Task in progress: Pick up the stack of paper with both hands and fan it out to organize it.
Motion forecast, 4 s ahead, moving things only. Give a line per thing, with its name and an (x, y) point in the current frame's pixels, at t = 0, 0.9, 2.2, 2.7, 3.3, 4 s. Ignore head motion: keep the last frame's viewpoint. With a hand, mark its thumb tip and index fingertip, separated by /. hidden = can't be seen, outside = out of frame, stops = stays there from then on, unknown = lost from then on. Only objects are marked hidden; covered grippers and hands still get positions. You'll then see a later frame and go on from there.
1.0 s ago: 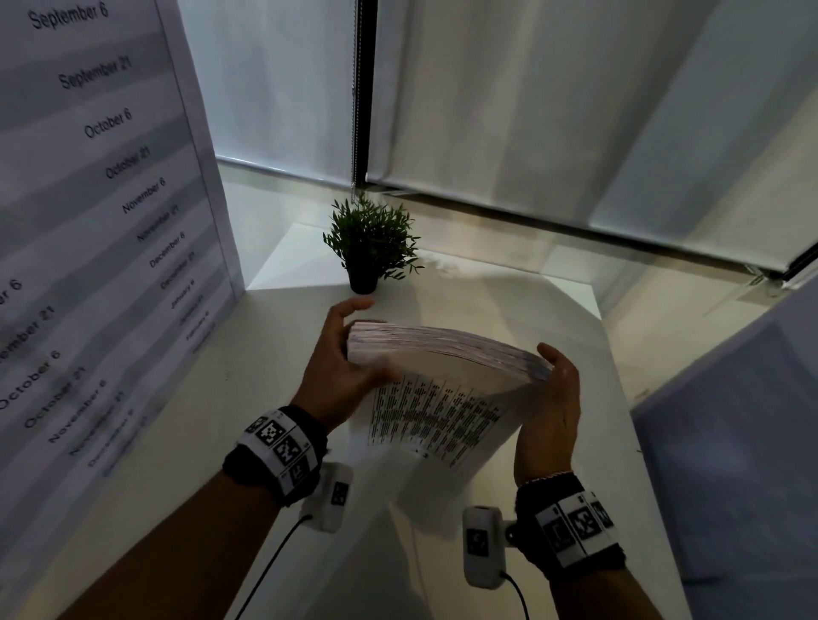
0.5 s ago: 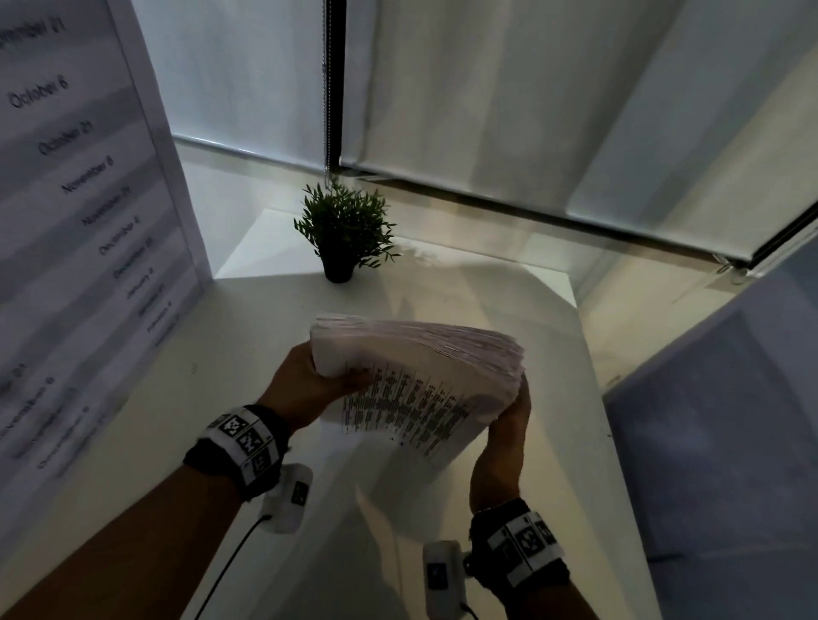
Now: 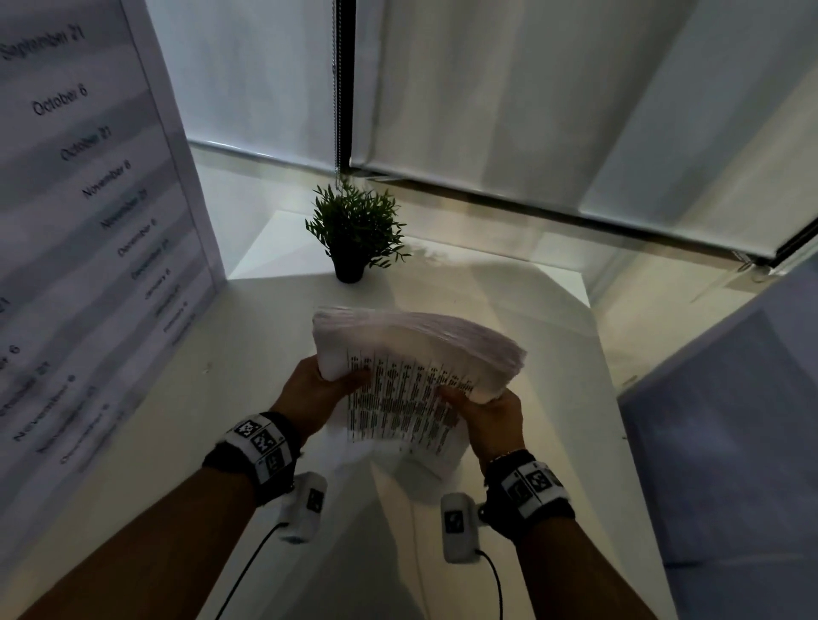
stack of printed paper: (409, 390) (373, 396) (388, 414) (384, 409) (389, 413) (386, 420)
left hand: (374, 372)/(369, 362) (283, 337)/(288, 339) (283, 366)/(301, 368) (313, 384)/(299, 388) (308, 400)/(308, 391) (314, 407)/(315, 377)
right hand: (441, 394)/(455, 378) (486, 394)/(507, 362) (498, 402)/(490, 399) (468, 414)/(481, 399) (475, 413)/(476, 409) (459, 418)/(472, 386)

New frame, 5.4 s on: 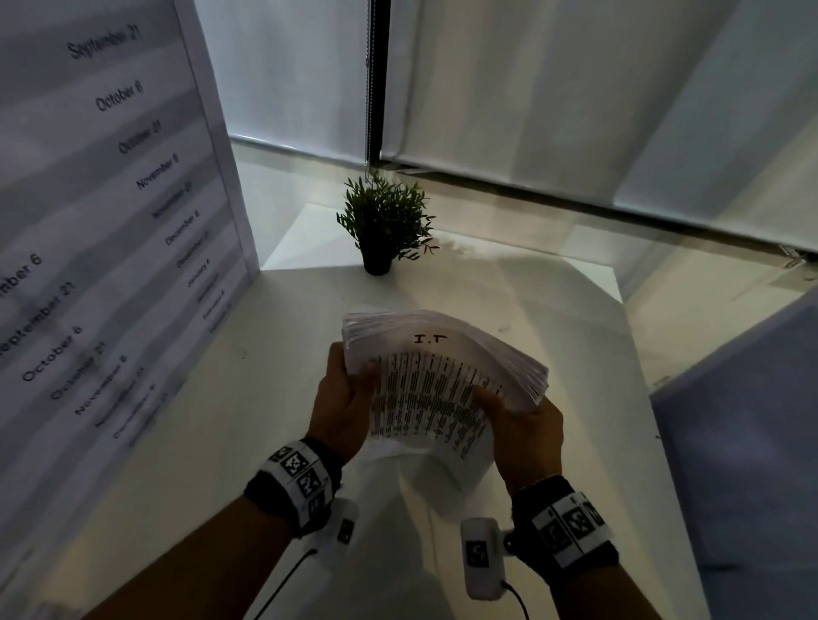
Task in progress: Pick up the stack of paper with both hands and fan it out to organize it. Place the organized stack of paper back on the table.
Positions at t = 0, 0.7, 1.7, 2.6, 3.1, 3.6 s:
stack of printed paper: (432, 394) (438, 390) (416, 406) (416, 369) stops
left hand: (376, 360)/(371, 346) (391, 361)/(388, 340) (382, 373)/(375, 378) (359, 406)/(358, 386) (354, 416)/(331, 410) (341, 427)/(353, 430)
right hand: (477, 391)/(494, 382) (476, 386)/(500, 371) (455, 421)/(461, 420) (465, 412)/(470, 397) (481, 448)/(494, 445) (456, 439)/(459, 450)

